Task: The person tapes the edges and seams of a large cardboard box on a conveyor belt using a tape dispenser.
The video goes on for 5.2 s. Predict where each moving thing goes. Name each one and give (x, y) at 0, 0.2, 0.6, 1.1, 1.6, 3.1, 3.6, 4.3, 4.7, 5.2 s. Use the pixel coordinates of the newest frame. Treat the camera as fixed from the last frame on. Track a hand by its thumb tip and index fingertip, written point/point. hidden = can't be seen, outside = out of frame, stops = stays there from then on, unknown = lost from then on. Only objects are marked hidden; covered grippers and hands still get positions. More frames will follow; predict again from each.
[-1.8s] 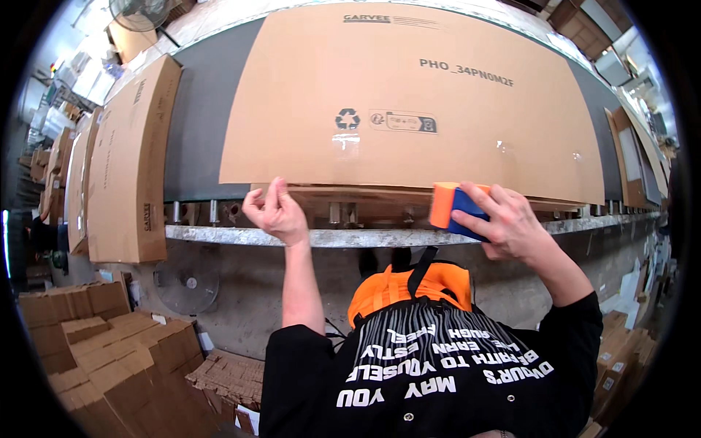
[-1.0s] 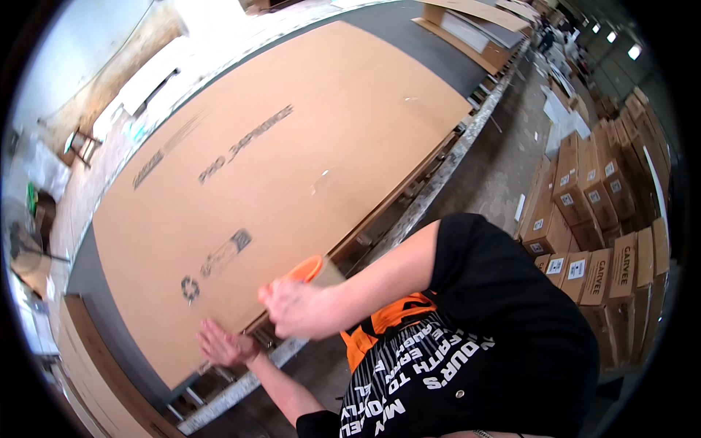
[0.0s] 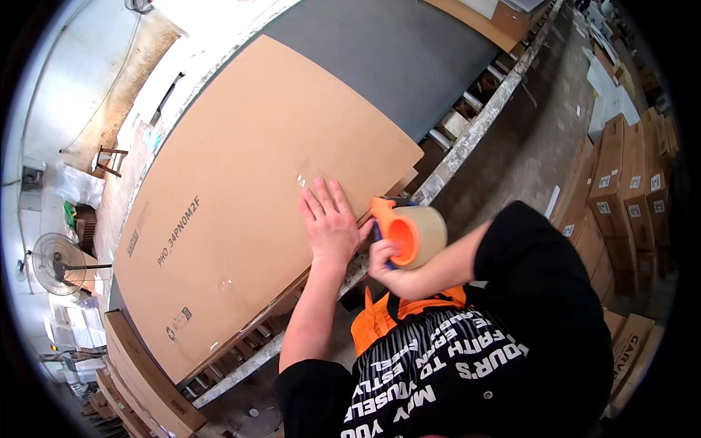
large cardboard box: (235, 214) (226, 219) (214, 237) (191, 245) (215, 252) (302, 314) (254, 332) (238, 318) (243, 310) (256, 339)
orange and blue tape dispenser: (405, 232) (512, 245) (314, 185) (218, 252) (218, 252) (218, 252) (218, 252) (288, 259) (392, 279) (390, 290)
left hand: (367, 219)/(330, 184) (372, 217)/(328, 173) (357, 239)/(329, 219) (273, 276)/(247, 273) (272, 287)/(249, 282) (357, 382)/(321, 387) (373, 320)/(340, 308) (357, 314)/(323, 301) (346, 328)/(314, 316) (348, 341)/(316, 329)
right hand: (400, 238)/(393, 228) (498, 276)/(493, 267) (341, 175)/(336, 133) (258, 148)/(254, 133) (212, 94)/(216, 78) (452, 251)/(433, 253) (361, 313)/(357, 296) (312, 314)/(281, 264) (399, 301)/(394, 290) (404, 316)/(398, 304)

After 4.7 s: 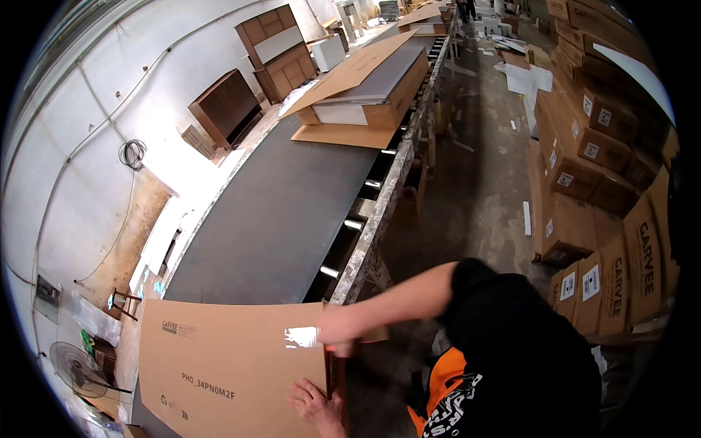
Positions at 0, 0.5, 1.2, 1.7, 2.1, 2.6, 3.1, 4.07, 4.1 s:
large cardboard box: (235, 374) (248, 398) (242, 402) (247, 430) (248, 432) (248, 432) (248, 435) stops
orange and blue tape dispenser: (356, 339) (374, 358) outside outside outside outside outside outside outside
left hand: (335, 393)/(298, 382) (336, 402)/(299, 390) outside outside outside outside outside outside outside
right hand: (348, 345)/(344, 338) (386, 372)/(380, 365) outside outside outside outside outside outside outside

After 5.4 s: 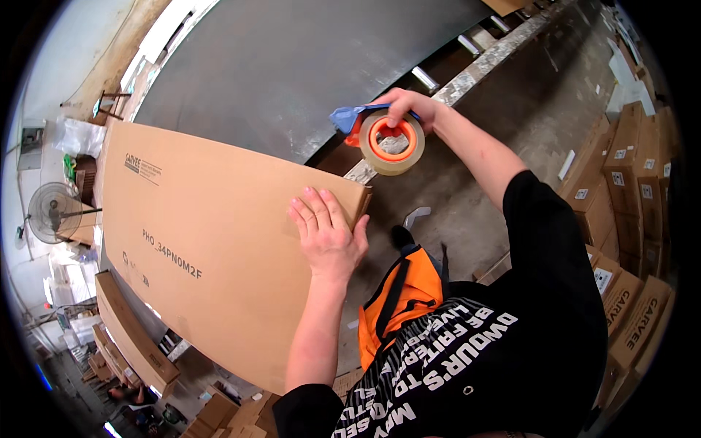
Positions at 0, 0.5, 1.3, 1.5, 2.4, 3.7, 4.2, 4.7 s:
large cardboard box: (219, 252) (219, 247) (223, 262) (224, 269) (224, 302) (226, 301) (204, 269) (205, 278)
orange and blue tape dispenser: (383, 137) (406, 275) (320, 349) (303, 388) (298, 390) (245, 376) (319, 361) (367, 248)
left hand: (361, 219)/(320, 190) (352, 230)/(314, 198) (327, 271)/(320, 260) (302, 334)/(295, 324) (274, 374)/(277, 365) (269, 383)/(277, 375) (292, 282)/(281, 260) (315, 248)/(264, 207)
right hand: (394, 126)/(360, 124) (423, 275)/(391, 250) (330, 355)/(323, 325) (309, 392)/(305, 371) (302, 392)/(296, 377) (254, 383)/(247, 374) (329, 373)/(317, 362) (374, 254)/(361, 229)

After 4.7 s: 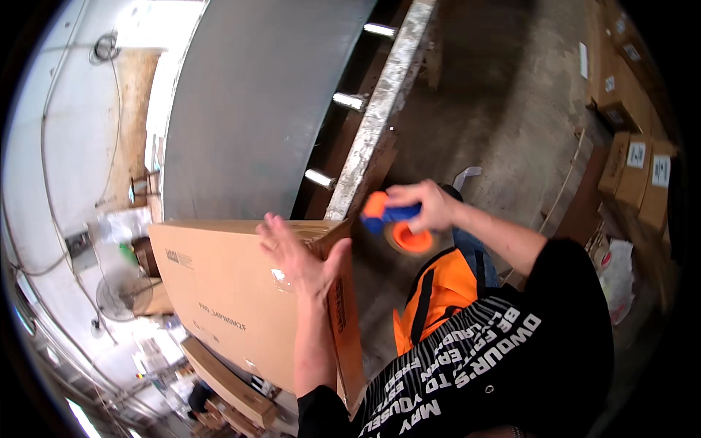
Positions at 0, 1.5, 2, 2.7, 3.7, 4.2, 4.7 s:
large cardboard box: (252, 301) (228, 290) (227, 295) (227, 282) (231, 324) (248, 333) (233, 312)
orange and blue tape dispenser: (399, 221) (439, 276) (390, 227) (356, 249) (385, 285) (312, 274) (185, 174)
left hand: (344, 239)/(276, 218) (340, 250)/(317, 237) (330, 261)/(286, 243) (299, 273)/(271, 259) (297, 272)/(285, 273) (319, 400)/(325, 389) (351, 332)/(350, 307)
right hand: (408, 225)/(386, 204) (431, 269)/(396, 277) (390, 212)/(357, 219) (347, 235)/(324, 252) (388, 298)/(355, 255) (309, 300)/(280, 265) (184, 179)/(183, 179)

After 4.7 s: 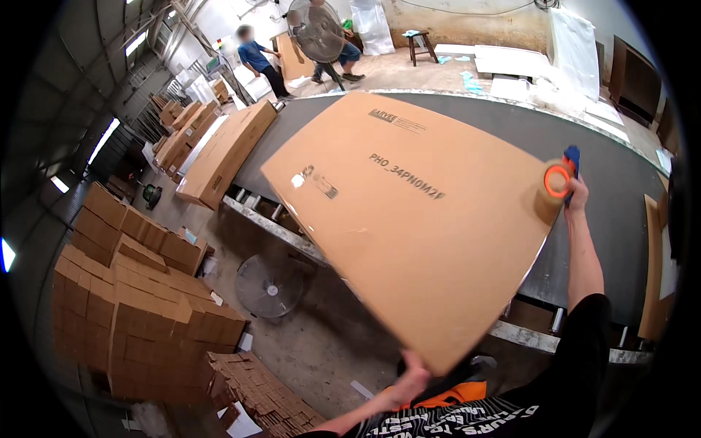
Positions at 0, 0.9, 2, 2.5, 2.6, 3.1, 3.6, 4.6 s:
large cardboard box: (411, 219) (407, 195) (398, 199) (410, 227) (417, 228) (457, 261) (464, 258) (428, 238)
orange and blue tape dispenser: (560, 178) (532, 349) (461, 210) (461, 210) (461, 210) (461, 210) (461, 210) (455, 225)
left hand: (414, 367)/(425, 351) (261, 209)/(273, 208) (343, 150)/(330, 147) (338, 171)/(329, 175) (328, 182)/(317, 189) (374, 309)/(372, 268) (403, 324)/(431, 297) (437, 354)/(473, 328)
right hand: (567, 186)/(564, 182) (511, 342)/(534, 339) (477, 248)/(509, 228) (467, 305)/(503, 290) (461, 310)/(493, 291) (465, 340)/(474, 317) (498, 405)/(489, 393) (467, 233)/(480, 218)

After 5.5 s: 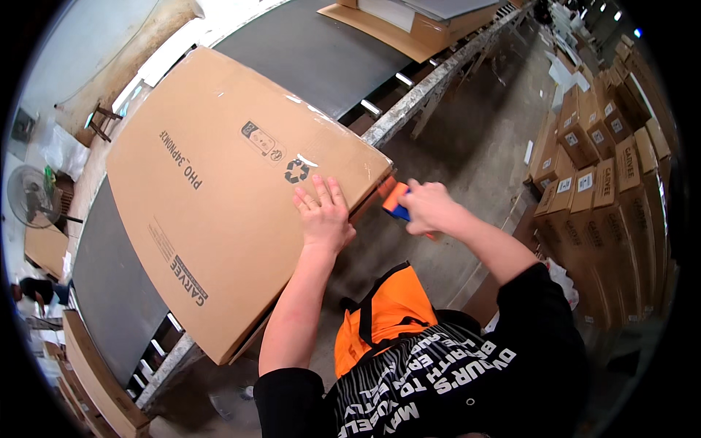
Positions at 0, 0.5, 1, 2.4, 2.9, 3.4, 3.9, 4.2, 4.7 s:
large cardboard box: (235, 197) (231, 186) (233, 212) (218, 214) (246, 197) (221, 212) (202, 255) (206, 265) (199, 285)
orange and blue tape dispenser: (401, 203) (384, 266) (374, 305) (388, 175) (319, 301) (274, 327) (208, 381) (213, 338) (242, 353)
left hand: (342, 225)/(328, 180) (337, 230)/(319, 186) (252, 337)/(217, 310) (220, 369)/(187, 348) (259, 271)/(259, 245) (316, 253)/(335, 237) (224, 351)/(235, 339) (209, 366)/(224, 356) (203, 371)/(215, 360)
right hand: (411, 220)/(408, 205) (386, 278)/(386, 264) (365, 324)/(365, 302) (406, 173)/(395, 168) (341, 299)/(337, 265) (289, 339)/(291, 304) (211, 404)/(211, 379) (183, 363)/(189, 353) (244, 383)/(249, 363)

